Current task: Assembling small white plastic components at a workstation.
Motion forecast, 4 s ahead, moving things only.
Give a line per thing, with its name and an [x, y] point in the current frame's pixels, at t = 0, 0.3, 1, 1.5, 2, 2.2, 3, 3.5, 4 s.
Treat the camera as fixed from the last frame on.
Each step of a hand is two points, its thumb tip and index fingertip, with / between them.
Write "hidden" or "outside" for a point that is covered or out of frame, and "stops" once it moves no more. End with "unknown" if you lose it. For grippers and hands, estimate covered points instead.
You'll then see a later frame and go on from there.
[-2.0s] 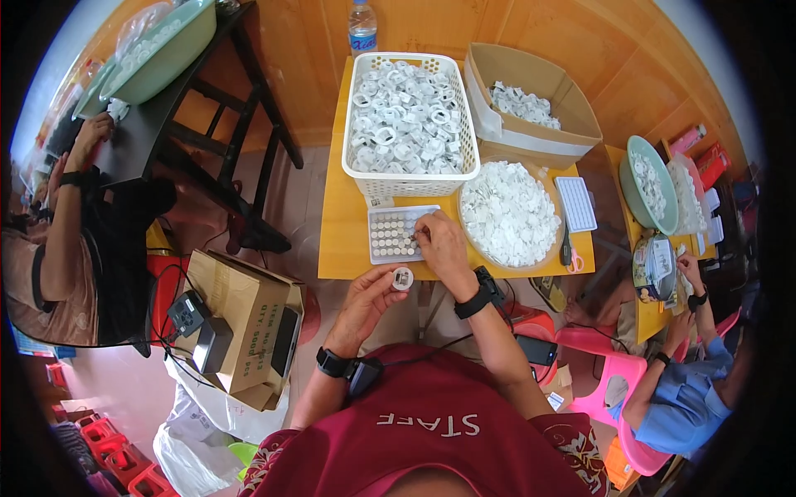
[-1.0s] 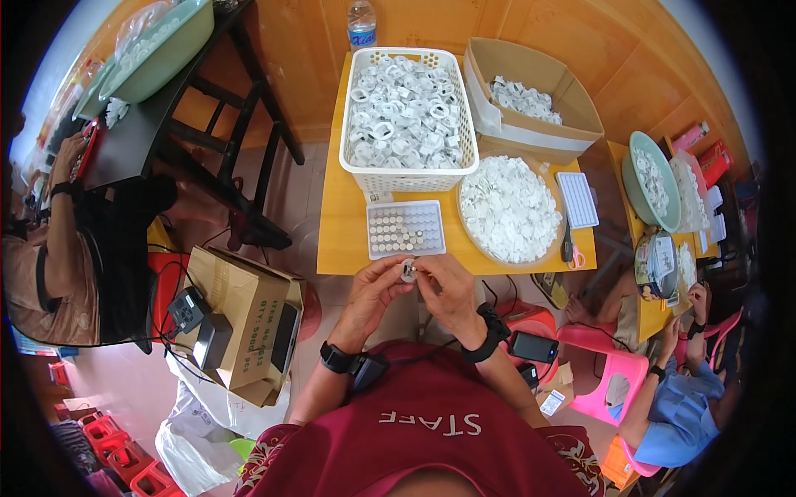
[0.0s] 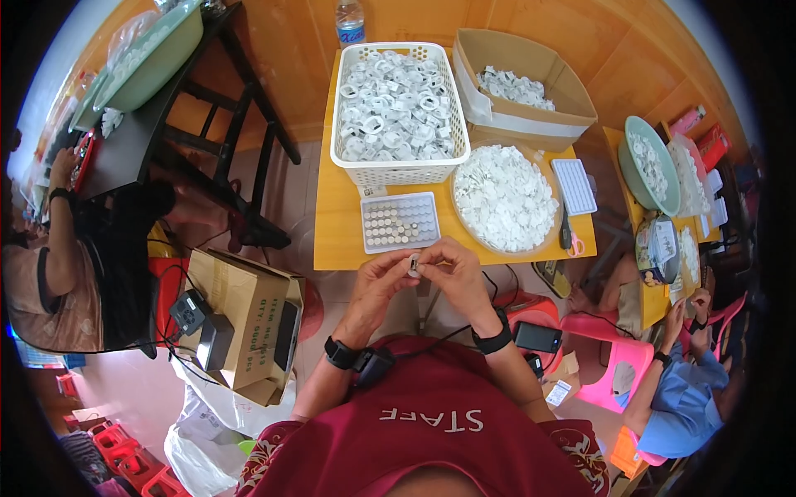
round white plastic housing: [414, 265] [421, 267] [429, 259] [422, 262] [423, 264] [424, 265] [430, 274] [434, 275] [438, 270]
small white plastic cover: hidden hidden hidden hidden hidden hidden hidden [527, 214] [498, 233]
left hand: [405, 262]/[415, 252] [414, 266]/[423, 255] [419, 261]/[423, 250] [414, 262]/[418, 255] [415, 264]/[418, 257] [416, 260]/[425, 249] [417, 266]/[428, 260] [421, 265]/[433, 262] [421, 258]/[434, 257]
right hand: [422, 266]/[423, 261] [427, 265]/[430, 257] [436, 264]/[441, 254] [426, 270]/[432, 263] [429, 271]/[433, 263] [432, 268]/[435, 260] [523, 228]/[523, 215] [529, 217]/[530, 210] [505, 235]/[504, 225]

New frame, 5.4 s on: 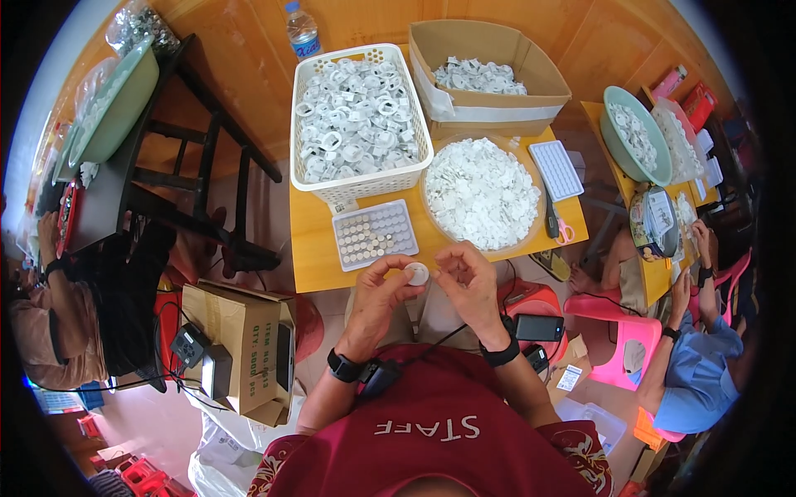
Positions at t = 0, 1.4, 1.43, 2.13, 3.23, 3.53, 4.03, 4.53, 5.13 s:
round white plastic housing: [415, 275] [430, 269] [432, 267] hidden hidden hidden hidden hidden hidden
round white plastic housing: hidden hidden hidden hidden [394, 136] [389, 232] [383, 268] [393, 294] [382, 283]
left hand: [409, 273]/[415, 263] [405, 266]/[410, 257] [401, 265]/[407, 256] [332, 250]/[326, 238] [329, 252]/[322, 239] [353, 251]/[349, 227] [378, 268]/[376, 257] [381, 292]/[389, 281] [365, 281]/[376, 269]
right hand: [433, 276]/[435, 262] [437, 265]/[439, 260] [440, 264]/[442, 258] [423, 125]/[420, 115] [400, 134]/[396, 127] [403, 226]/[393, 218] [398, 265]/[395, 257] [396, 287]/[395, 284] [393, 243]/[394, 240]

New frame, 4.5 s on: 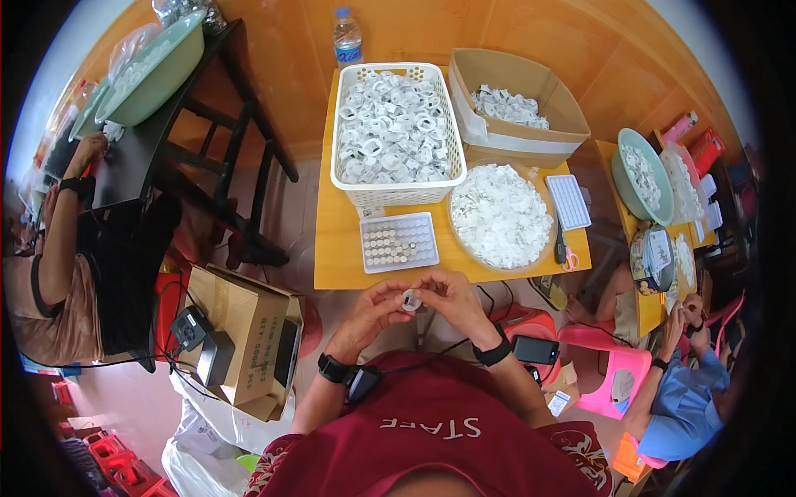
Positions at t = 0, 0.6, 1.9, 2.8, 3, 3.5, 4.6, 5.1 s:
round white plastic housing: [410, 299] [402, 288] [403, 284] [398, 284] [398, 284] [400, 282] [407, 281] [409, 278]
left hand: [400, 296]/[407, 287] [386, 284]/[397, 274] [396, 282]/[401, 274] [385, 283]/[394, 274] [384, 283]/[393, 274] [389, 280]/[396, 272] [398, 277]/[403, 269] [401, 277]/[405, 269]
right hand: [415, 293]/[414, 291] [414, 252]/[416, 249] [417, 287]/[413, 282] [420, 249]/[414, 243] [420, 246]/[416, 239] [416, 283]/[412, 277] [417, 282]/[417, 276] [418, 280]/[419, 277]

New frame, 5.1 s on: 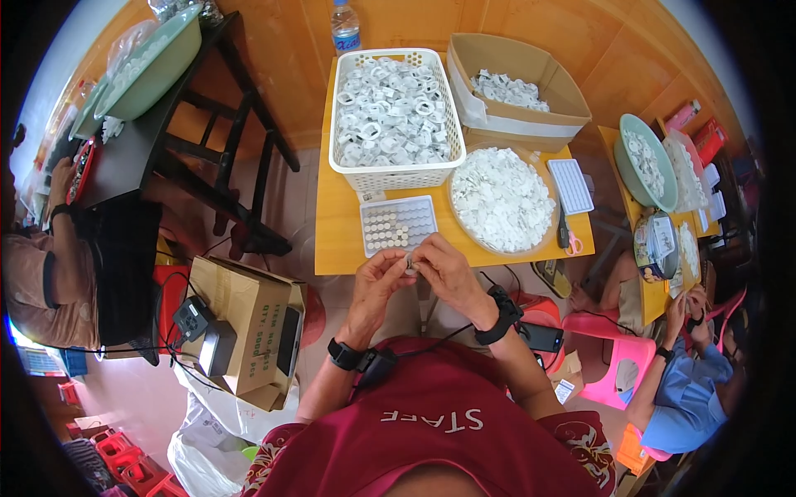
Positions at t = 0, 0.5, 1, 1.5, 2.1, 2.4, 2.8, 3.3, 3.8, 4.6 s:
round white plastic housing: [410, 262] [418, 267] [421, 267] [424, 267] [424, 268] [423, 270] [423, 268] [430, 272] stops
left hand: [403, 261]/[407, 253] [411, 267]/[416, 258] [413, 266]/[420, 257] [412, 266]/[420, 256] [418, 275]/[421, 257] [418, 276]/[420, 258] [415, 279]/[419, 258] [421, 283]/[428, 263] stops
right hand: [420, 263]/[421, 260] [421, 263]/[425, 258] [426, 262]/[429, 257] [426, 266]/[428, 256] [429, 269]/[431, 262] [427, 273]/[429, 264] [430, 276]/[431, 259] [432, 275]/[435, 261] [432, 275]/[438, 265] [436, 276]/[439, 267]

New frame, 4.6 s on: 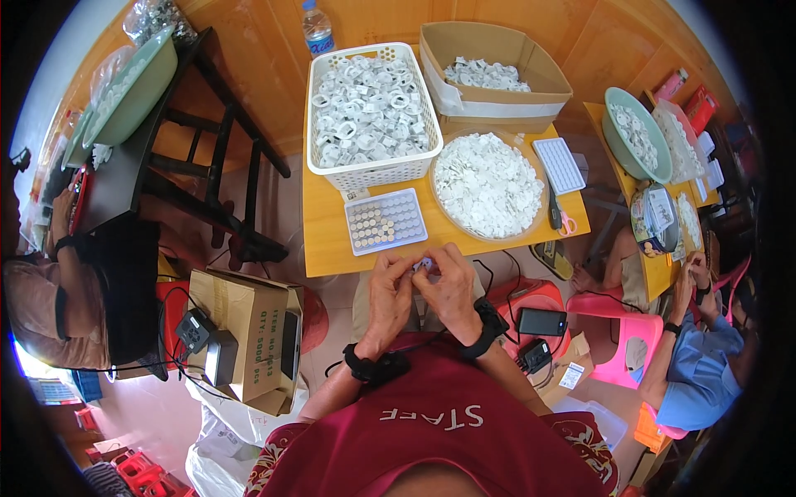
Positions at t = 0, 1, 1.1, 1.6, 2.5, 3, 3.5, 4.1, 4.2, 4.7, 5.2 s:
round white plastic housing: [424, 265] [408, 268] [406, 270] [418, 272] stops
small white plastic cover: hidden hidden hidden hidden [480, 199] [497, 195] [492, 204] [445, 252] [434, 265] [423, 272] [423, 272]
left hand: [411, 272]/[419, 258] [401, 270]/[401, 263] [400, 270]/[400, 265] [405, 267]/[412, 258] [402, 268]/[410, 261] [404, 268]/[413, 261] stops
right hand: [425, 268]/[428, 259] [418, 275]/[419, 265] [416, 278]/[418, 269] [425, 270]/[425, 263] [485, 202]/[483, 193] [495, 204]/[496, 191] [495, 206]/[493, 197] [454, 256]/[449, 243] [441, 268]/[435, 256] [431, 272]/[424, 262] [432, 270]/[426, 260]

